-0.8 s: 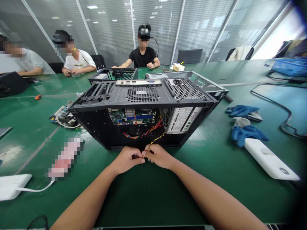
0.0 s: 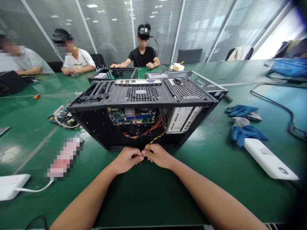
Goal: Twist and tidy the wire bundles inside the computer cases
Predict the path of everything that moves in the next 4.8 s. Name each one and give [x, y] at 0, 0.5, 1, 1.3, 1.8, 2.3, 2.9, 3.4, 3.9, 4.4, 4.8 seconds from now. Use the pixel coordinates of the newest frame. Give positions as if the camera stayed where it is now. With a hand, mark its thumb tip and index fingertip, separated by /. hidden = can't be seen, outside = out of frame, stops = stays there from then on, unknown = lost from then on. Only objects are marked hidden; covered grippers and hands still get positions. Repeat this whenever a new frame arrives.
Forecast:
left hand: [144, 158]/[142, 162] [144, 158]/[142, 162] [144, 158]/[141, 162] [143, 158]/[142, 162] [144, 158]/[142, 159] [143, 156]/[141, 160] [141, 154]/[141, 156] [141, 152]/[141, 154] stops
right hand: [143, 152]/[146, 157] [142, 152]/[146, 157] [142, 152]/[146, 157] [141, 152]/[146, 157] [141, 151]/[146, 156] [141, 152]/[146, 156] [142, 149]/[146, 154] [142, 149]/[145, 153] [143, 149]/[145, 153] [142, 148]/[146, 152] [144, 144]/[145, 153]

